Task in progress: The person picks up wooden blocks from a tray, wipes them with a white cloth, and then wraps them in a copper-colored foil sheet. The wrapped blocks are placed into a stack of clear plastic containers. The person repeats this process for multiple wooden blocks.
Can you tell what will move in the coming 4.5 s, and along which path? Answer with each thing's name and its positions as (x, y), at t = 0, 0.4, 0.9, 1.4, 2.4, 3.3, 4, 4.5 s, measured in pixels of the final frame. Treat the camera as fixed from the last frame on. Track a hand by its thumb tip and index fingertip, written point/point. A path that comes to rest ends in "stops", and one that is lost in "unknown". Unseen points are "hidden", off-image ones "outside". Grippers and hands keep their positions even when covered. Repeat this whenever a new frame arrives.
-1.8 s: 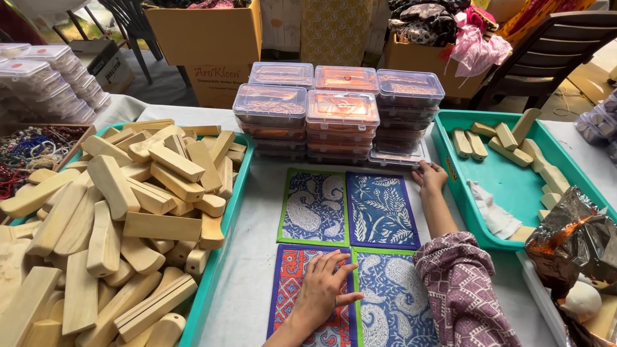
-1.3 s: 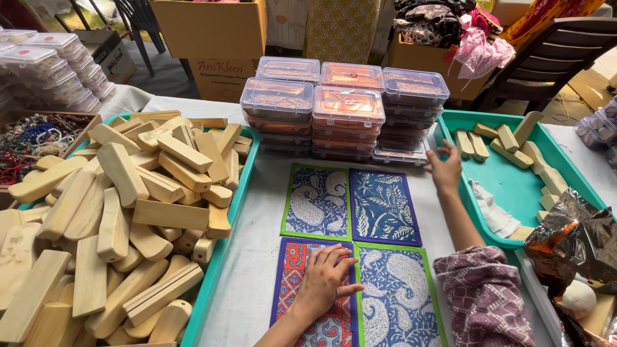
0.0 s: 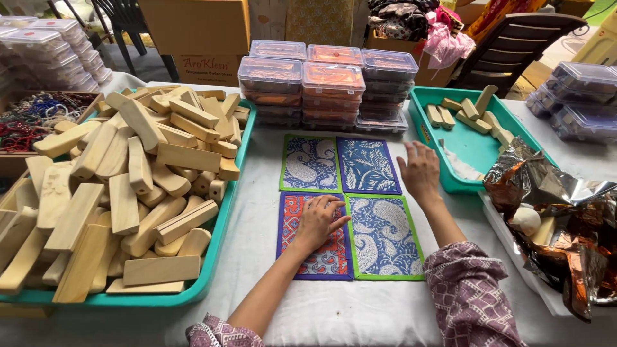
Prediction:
white cloth: (461, 164) (444, 150) (441, 147) (343, 197) stops
pale wooden block: (476, 171) (476, 171) (476, 171) (476, 171) (461, 138) hidden (464, 138) (453, 127)
left hand: (350, 219)/(342, 204) (350, 218)/(343, 203) (349, 220)/(341, 204) (341, 211)/(336, 185) (339, 213)/(338, 198) (336, 209)/(331, 190) (332, 206)/(332, 189) (322, 198)/(322, 190)
right hand: (396, 157)/(408, 142) (446, 148)/(458, 168) (431, 153)/(443, 161) (368, 174)/(360, 161) (458, 150)/(470, 141) (448, 168)/(459, 155) (459, 144)/(473, 139) (454, 138)/(462, 122)

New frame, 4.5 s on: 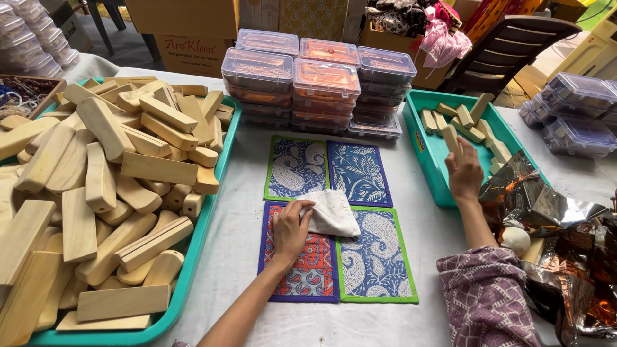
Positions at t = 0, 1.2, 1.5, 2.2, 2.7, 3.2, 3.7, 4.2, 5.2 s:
white cloth: (331, 212) (345, 230) (341, 233) (340, 225) (345, 226) (343, 189) (369, 191) (364, 193) (378, 174)
pale wooden block: (452, 142) (336, 215) (336, 215) (336, 215) (336, 215) (336, 215) (336, 216) (320, 191) (323, 191)
pale wooden block: (429, 120) (429, 120) (436, 110) (437, 109) (338, 202) (330, 220) stops
left hand: (311, 212)/(311, 203) (327, 233)/(323, 228) (324, 238)/(320, 236) (319, 230)/(314, 225) (324, 221)/(320, 219) (303, 206)/(284, 192) (328, 228)/(321, 206) (317, 200)/(307, 193) (314, 199)/(310, 188)
right hand: (452, 153)/(462, 136) (436, 137)/(450, 124) (428, 120)/(426, 115) (447, 121)/(445, 118) (347, 198)/(337, 190) (351, 187)/(348, 176) (393, 185)/(376, 179) (366, 194)/(369, 183) (371, 188)/(367, 194)

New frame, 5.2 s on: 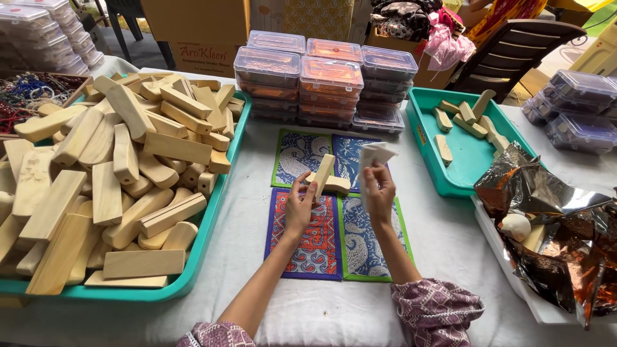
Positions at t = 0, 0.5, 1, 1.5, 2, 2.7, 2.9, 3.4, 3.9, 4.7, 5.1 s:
white cloth: (374, 159) (351, 178) (334, 202) (361, 178) (336, 201) (331, 202) (346, 194) (353, 174) (349, 181) (371, 178) (353, 175)
pale wooden block: (322, 175) (354, 199) (324, 168) (366, 205) (316, 174) (318, 170) (323, 180) (359, 198) (337, 161) (345, 173) (345, 173)
pale wooden block: (334, 183) (334, 183) (334, 183) (334, 183) (334, 183) (334, 183) (334, 183) (334, 183) (334, 183) (319, 180) (347, 197)
left hand: (314, 182)/(310, 173) (350, 212)/(350, 193) (335, 201)/(304, 168) (357, 221)/(359, 196) (334, 200)/(302, 161) (333, 200)/(302, 166) (331, 194)/(313, 166) (357, 221)/(350, 200) (328, 195)/(292, 161) (313, 186)/(301, 180) (353, 213)/(348, 197)
right hand: (368, 172)/(365, 179) (365, 172)/(362, 162) (343, 182)/(338, 172) (378, 171)/(373, 168) (334, 185)/(330, 176) (336, 183)/(327, 175) (345, 178)/(339, 177) (377, 168)/(365, 165) (354, 175)/(347, 171) (394, 169)/(378, 162) (367, 173)/(366, 165)

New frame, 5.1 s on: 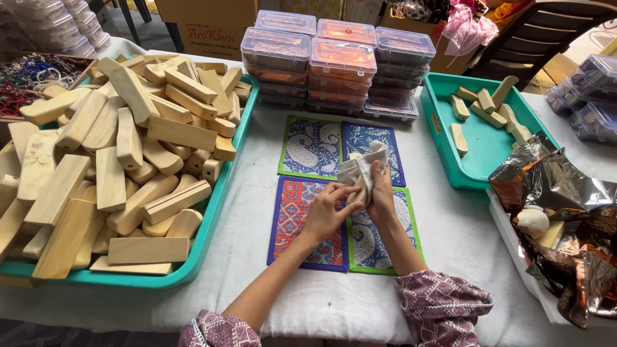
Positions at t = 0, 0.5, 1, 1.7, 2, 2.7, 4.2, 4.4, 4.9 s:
white cloth: (363, 166) (336, 183) (380, 164) (366, 174) (370, 162) (348, 184) (369, 170) (365, 164) (341, 185)
pale wooden block: (359, 191) (321, 160) (373, 191) (342, 173) (369, 196) (334, 181) (350, 188) (358, 195) (325, 158)
left hand: (362, 206)/(357, 189) (340, 194)/(305, 153) (360, 205)/(357, 198) (341, 187)/(322, 157) (365, 218)/(359, 177) (344, 198)/(333, 163) (347, 192)/(332, 170) (357, 208)/(354, 186) (339, 194)/(313, 155)
right hand: (378, 164)/(377, 156) (341, 176)/(332, 171) (394, 160)/(386, 161) (367, 168)/(362, 164) (377, 164)/(373, 163) (348, 176)/(341, 178) (380, 163)/(368, 166) (369, 168)/(363, 163) (342, 178)/(337, 169)

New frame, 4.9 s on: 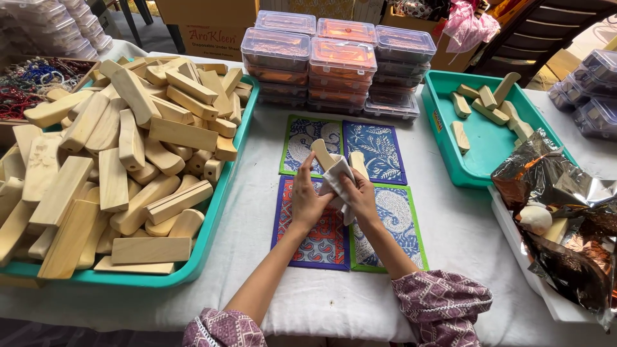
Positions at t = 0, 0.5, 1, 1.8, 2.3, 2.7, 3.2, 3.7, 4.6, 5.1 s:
white cloth: (340, 183) (355, 168) (365, 172) (379, 158) (378, 164) (385, 156) (350, 180) (373, 172) (246, 144) (252, 153)
pale wooden block: (359, 164) (359, 164) (353, 164) (367, 156) (360, 180) (372, 183) (335, 164) (355, 174) stops
pale wooden block: (324, 156) (337, 190) (335, 191) (340, 184) (340, 184) (340, 184) (344, 185) (347, 186) (342, 184) (342, 184)
left hand: (339, 192)/(312, 153) (329, 184)/(326, 169) (338, 191)/(328, 168) (344, 196)/(334, 163) (348, 191)/(342, 180) (365, 211)/(363, 188) (339, 189)/(332, 179) (334, 179)/(331, 179) (265, 167)/(257, 154) (275, 168)/(271, 160)
right hand: (342, 176)/(337, 167) (354, 176)/(356, 161) (361, 183)/(363, 165) (373, 166)/(374, 151) (376, 161)/(374, 158) (388, 157)/(385, 153) (349, 170)/(343, 165) (369, 173)/(371, 169) (350, 173)/(367, 151) (353, 176)/(361, 165)

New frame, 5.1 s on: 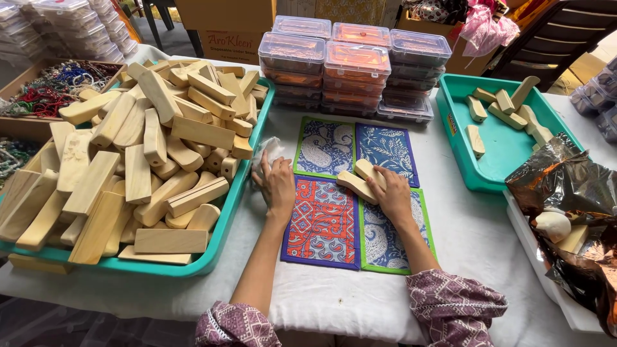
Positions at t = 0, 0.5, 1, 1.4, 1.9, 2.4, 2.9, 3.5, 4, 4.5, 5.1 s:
pale wooden block: (369, 173) (366, 178) (368, 178) (372, 179) (385, 168) (384, 176) (375, 181) (367, 188) (363, 185) stops
pale wooden block: (357, 186) (358, 190) (358, 196) (338, 176) (336, 173) (334, 171) (345, 178) (356, 184) (358, 176) stops
left hand: (291, 168)/(286, 161) (348, 201)/(347, 171) (342, 200)/(342, 180) (337, 175)/(325, 156) (334, 173)/(328, 153) (338, 170)/(324, 151) (350, 187)/(344, 170) (361, 195)/(351, 179) (349, 192)/(334, 171) (342, 184)/(343, 165) (340, 179)/(344, 161)
right hand: (368, 178)/(376, 167) (365, 181)/(370, 167) (368, 181)/(375, 170) (365, 193)/(379, 171) (386, 167)/(400, 154) (395, 167)/(399, 146) (377, 173)/(380, 152) (365, 178)/(368, 159) (375, 184)/(376, 162) (374, 186)/(373, 168) (374, 185)/(374, 168)

